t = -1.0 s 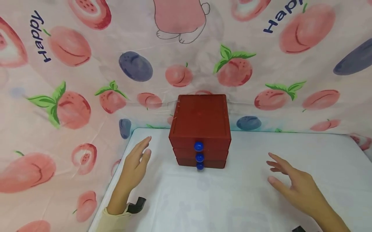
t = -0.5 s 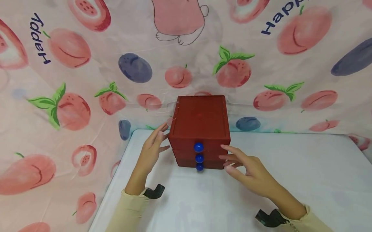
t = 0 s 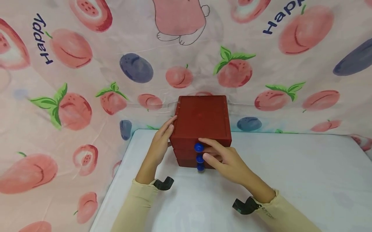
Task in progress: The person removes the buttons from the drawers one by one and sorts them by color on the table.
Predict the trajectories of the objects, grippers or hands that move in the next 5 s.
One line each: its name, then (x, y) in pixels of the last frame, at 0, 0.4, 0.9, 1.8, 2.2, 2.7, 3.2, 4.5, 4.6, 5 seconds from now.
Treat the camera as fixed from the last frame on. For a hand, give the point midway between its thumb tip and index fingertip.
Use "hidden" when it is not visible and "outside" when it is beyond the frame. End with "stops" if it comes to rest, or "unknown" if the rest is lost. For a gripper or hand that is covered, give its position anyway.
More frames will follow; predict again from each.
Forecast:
red drawer with blue knob: (200, 145) (200, 145) (201, 145) (200, 145) (200, 147) (200, 152) (199, 155) (200, 164) stops
right hand: (202, 149) (195, 148) (194, 148) (194, 148) (194, 151) (193, 161) (193, 168) (196, 192) (201, 190) (214, 158)

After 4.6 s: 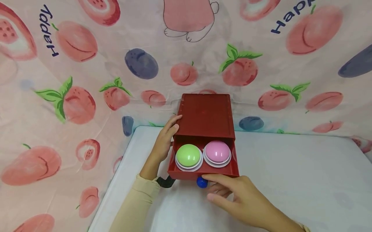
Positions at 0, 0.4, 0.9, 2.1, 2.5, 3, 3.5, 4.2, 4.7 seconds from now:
pink button with white base: (217, 153) (217, 153) (216, 153) (219, 155) (233, 140) (254, 132) (252, 144) (248, 153) (248, 154)
right hand: (206, 188) (218, 156) (210, 154) (216, 156) (228, 142) (248, 131) (249, 142) (244, 152) (244, 153)

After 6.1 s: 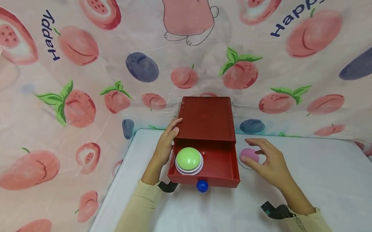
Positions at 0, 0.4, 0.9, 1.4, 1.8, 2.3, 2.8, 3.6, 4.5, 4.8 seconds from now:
green button with white base: (189, 160) (189, 160) (189, 160) (189, 160) (189, 160) (188, 160) (193, 163) (227, 147) (265, 157) (261, 169)
right hand: (244, 149) (233, 149) (201, 154) (186, 158) (184, 159) (186, 159) (190, 163) (224, 146) (261, 157) (258, 167)

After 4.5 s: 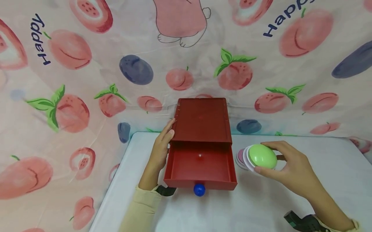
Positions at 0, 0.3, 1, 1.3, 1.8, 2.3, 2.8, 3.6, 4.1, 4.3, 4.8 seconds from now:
green button with white base: (260, 158) (257, 169) (250, 179) (250, 180) (248, 180) (246, 180) (239, 179) stops
right hand: (257, 157) (255, 167) (250, 178) (250, 179) (249, 179) (249, 180) (248, 166) (226, 182) (218, 186) (218, 185) (217, 181)

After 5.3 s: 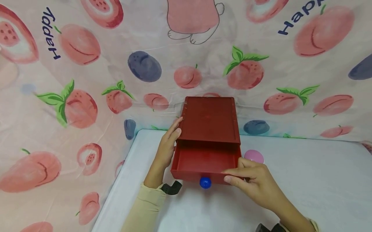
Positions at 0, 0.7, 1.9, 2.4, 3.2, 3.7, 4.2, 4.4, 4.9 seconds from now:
red drawer with blue knob: (207, 163) (206, 156) (207, 155) (208, 151) (208, 148) stops
right hand: (225, 177) (223, 159) (200, 164) (201, 156) (201, 151) (205, 166) (203, 162) (203, 164) (202, 170)

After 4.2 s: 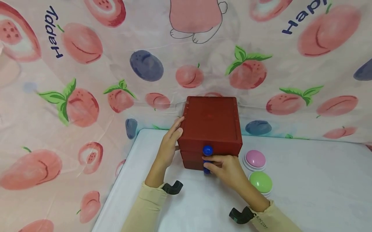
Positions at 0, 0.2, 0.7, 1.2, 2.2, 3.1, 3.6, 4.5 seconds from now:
red drawer with blue knob: (208, 159) (208, 160) (208, 162) (208, 166) (208, 172) stops
pink button with white base: hidden hidden (220, 161) (220, 161) (220, 161) (219, 167) (220, 169) (220, 170)
right hand: (204, 162) (204, 164) (204, 170) (204, 181) (202, 193) (219, 167) (218, 169) (220, 171)

